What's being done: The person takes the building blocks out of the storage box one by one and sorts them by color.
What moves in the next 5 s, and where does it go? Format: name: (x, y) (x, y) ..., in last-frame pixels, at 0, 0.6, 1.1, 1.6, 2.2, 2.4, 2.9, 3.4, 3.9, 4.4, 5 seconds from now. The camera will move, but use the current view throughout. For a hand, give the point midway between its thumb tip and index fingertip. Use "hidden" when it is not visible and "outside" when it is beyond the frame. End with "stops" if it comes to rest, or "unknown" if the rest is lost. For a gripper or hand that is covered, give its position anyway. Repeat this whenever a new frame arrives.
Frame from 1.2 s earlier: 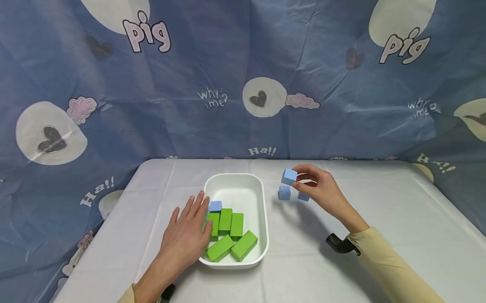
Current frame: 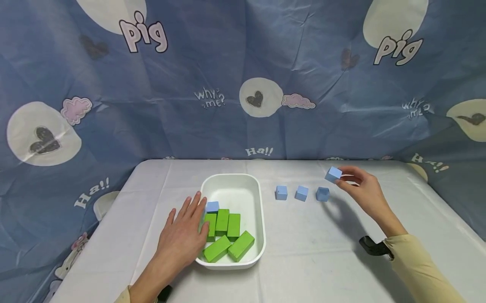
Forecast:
light blue cube: (333, 175) (347, 185) (346, 196) stops
right hand: (331, 175) (345, 184) (344, 194) (345, 196) (348, 187) (340, 184) (312, 177) (285, 175) (260, 175) (239, 178) (218, 190)

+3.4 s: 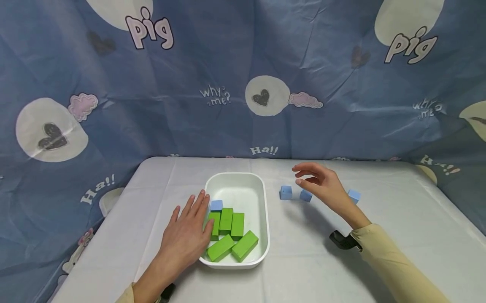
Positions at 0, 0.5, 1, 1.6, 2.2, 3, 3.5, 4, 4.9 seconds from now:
right hand: (291, 175) (265, 175) (244, 178) (222, 189) (214, 199) (212, 206) (214, 207) (214, 206) (218, 199)

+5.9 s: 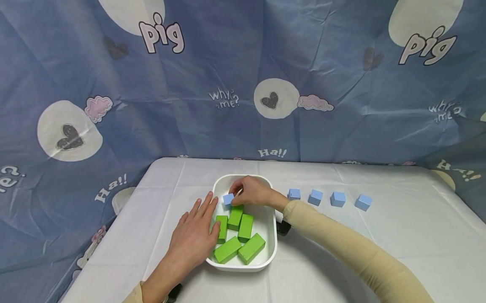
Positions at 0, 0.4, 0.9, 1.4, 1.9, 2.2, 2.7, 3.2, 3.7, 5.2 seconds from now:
light blue cube: (229, 200) (228, 195) (228, 191) (238, 187) (256, 182) (268, 179) (295, 174) (323, 176) (346, 178) (387, 204)
right hand: (226, 200) (225, 193) (224, 189) (235, 185) (252, 181) (266, 178) (293, 174) (321, 175) (343, 177) (386, 202)

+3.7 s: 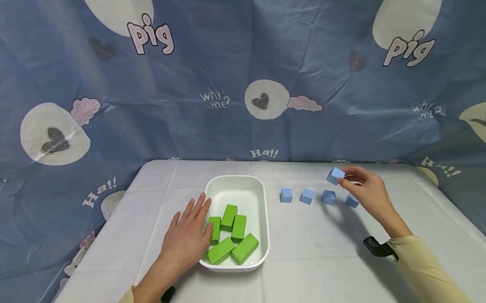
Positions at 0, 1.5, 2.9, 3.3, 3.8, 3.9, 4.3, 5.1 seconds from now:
light blue cube: (336, 176) (375, 201) stops
right hand: (333, 176) (374, 199) (355, 184) (328, 185) (305, 188) (300, 188) (282, 191) (252, 196)

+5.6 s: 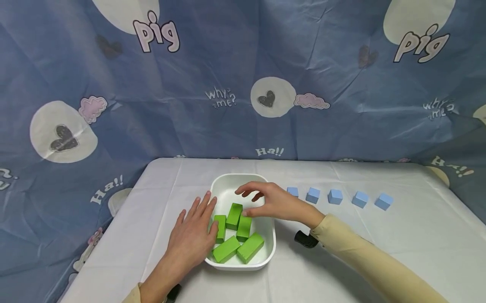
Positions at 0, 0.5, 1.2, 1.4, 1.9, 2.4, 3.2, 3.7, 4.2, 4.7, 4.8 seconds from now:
green rectangular block: (234, 216) (234, 216) (234, 215) (234, 214) (234, 212) (233, 208) (244, 196) (268, 193) (294, 203) (297, 221) (296, 222)
right hand: (234, 203) (226, 209) (224, 215) (225, 215) (226, 210) (226, 204) (238, 192) (264, 189) (288, 202) (289, 218) (289, 220)

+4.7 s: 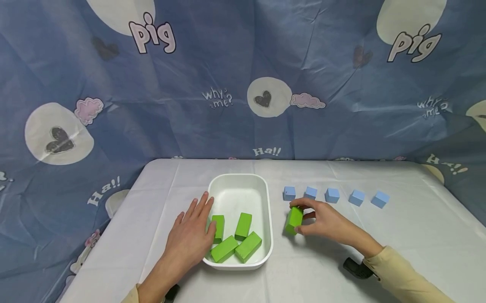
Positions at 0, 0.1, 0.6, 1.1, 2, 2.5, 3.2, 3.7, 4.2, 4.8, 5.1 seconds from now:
green rectangular block: (294, 221) (293, 221) (291, 225) (289, 227) stops
right hand: (287, 217) (286, 219) (283, 225) (280, 226) (273, 199) (248, 199) (239, 217) (237, 222) stops

